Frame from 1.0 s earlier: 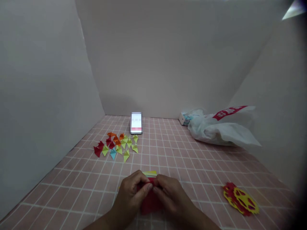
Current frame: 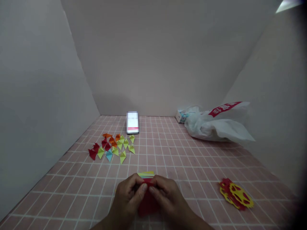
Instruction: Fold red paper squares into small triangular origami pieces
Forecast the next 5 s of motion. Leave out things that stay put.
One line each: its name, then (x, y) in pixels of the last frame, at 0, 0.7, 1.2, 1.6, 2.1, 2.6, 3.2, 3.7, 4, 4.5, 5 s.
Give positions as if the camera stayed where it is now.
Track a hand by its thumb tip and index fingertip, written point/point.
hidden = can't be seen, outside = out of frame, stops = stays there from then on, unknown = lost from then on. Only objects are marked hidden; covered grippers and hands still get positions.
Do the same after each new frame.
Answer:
left hand: (146, 184)/(145, 192) (144, 185)/(143, 197) (148, 184)/(146, 193) (147, 186)/(144, 193) (143, 177)/(143, 190) (147, 184)/(143, 188) (147, 184)/(144, 188) (145, 181)/(145, 183) (147, 183)/(145, 179) (145, 182)/(147, 182) (145, 182)/(144, 187)
right hand: (148, 188)/(147, 196) (149, 189)/(147, 199) (151, 182)/(153, 195) (150, 185)/(151, 187) (152, 183)/(151, 190) (151, 184)/(154, 184) (151, 184)/(153, 186) (152, 182)/(153, 183) (154, 179)/(156, 181) (152, 180)/(155, 184) (152, 183)/(153, 187)

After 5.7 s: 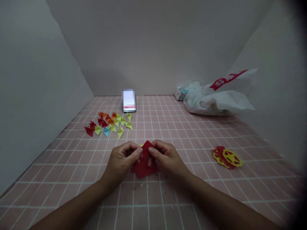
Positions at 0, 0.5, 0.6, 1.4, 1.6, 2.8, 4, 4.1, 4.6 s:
small folded red paper: (146, 149) (147, 152) (147, 152) (147, 152) (147, 152) (148, 155) stops
left hand: (142, 149)/(141, 154) (144, 152)/(142, 156) (144, 152)/(142, 156) (146, 150)/(142, 153) (145, 151)/(141, 154) (147, 154)/(145, 157) stops

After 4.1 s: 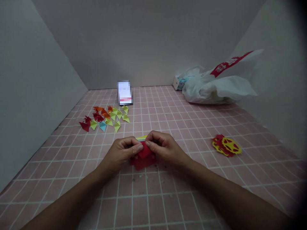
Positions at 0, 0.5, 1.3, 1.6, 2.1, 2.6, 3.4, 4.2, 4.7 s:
left hand: (144, 146)/(139, 153) (143, 147)/(138, 152) (139, 144)/(137, 150) (138, 142)/(136, 149) (140, 143)/(137, 149) (137, 140)/(135, 147) (139, 142)/(138, 145) (141, 143)/(137, 151) (143, 148)/(138, 154)
right hand: (146, 143)/(148, 148) (145, 141)/(148, 147) (141, 144)/(144, 149) (144, 144)/(144, 149) (142, 144)/(146, 151) (143, 140)/(147, 153) (139, 148)/(145, 157) (143, 141)/(146, 151) (140, 145)/(144, 146)

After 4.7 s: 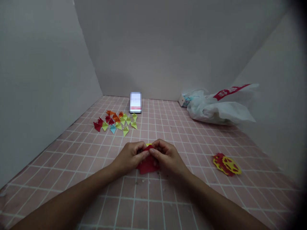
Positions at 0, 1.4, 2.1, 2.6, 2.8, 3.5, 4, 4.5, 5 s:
left hand: (150, 152)/(145, 158) (151, 147)/(147, 149) (150, 147)/(147, 149) (149, 150)/(149, 149) (149, 150)/(147, 148) (148, 150)/(147, 150) (148, 150)/(146, 152) stops
right hand: (149, 149)/(151, 152) (155, 144)/(154, 149) (154, 148)/(154, 150) (154, 150)/(155, 155) (152, 151)/(152, 154) (153, 152)/(152, 152) (154, 152)/(152, 152) (154, 154)/(151, 158) (155, 153)/(150, 158)

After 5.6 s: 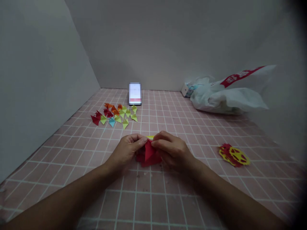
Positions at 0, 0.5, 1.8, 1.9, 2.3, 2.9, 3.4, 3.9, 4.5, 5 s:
small folded red paper: (149, 149) (153, 141) (149, 139) (148, 139) (151, 145) (151, 145) (150, 142) (151, 143) (152, 144) (153, 146)
left hand: (151, 138)/(147, 146) (149, 137)/(145, 138) (151, 139)/(151, 139) (151, 139)/(149, 139) (152, 142)/(150, 139) (151, 140)/(148, 138) (148, 137)/(146, 138) (151, 140)/(150, 139) (152, 143)/(151, 143) (152, 142)/(152, 145)
right hand: (157, 145)/(153, 152) (159, 138)/(161, 139) (153, 151)/(152, 143) (155, 145)/(155, 139) (153, 141)/(154, 140) (156, 139)/(154, 138) (155, 141)/(157, 142) (156, 142)/(157, 142) (158, 141)/(160, 146) (156, 141)/(157, 144)

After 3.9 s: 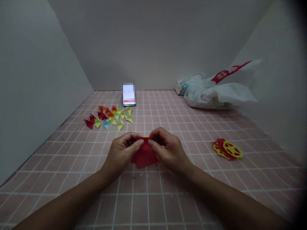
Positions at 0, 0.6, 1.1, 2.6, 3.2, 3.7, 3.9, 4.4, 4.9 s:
left hand: (145, 141)/(144, 140) (145, 143)/(144, 144) (145, 142)/(146, 145) (144, 143)/(144, 144) (147, 143)/(144, 135) (149, 143)/(144, 148) (148, 141)/(145, 148) (145, 138)/(144, 146) (146, 141)/(143, 146)

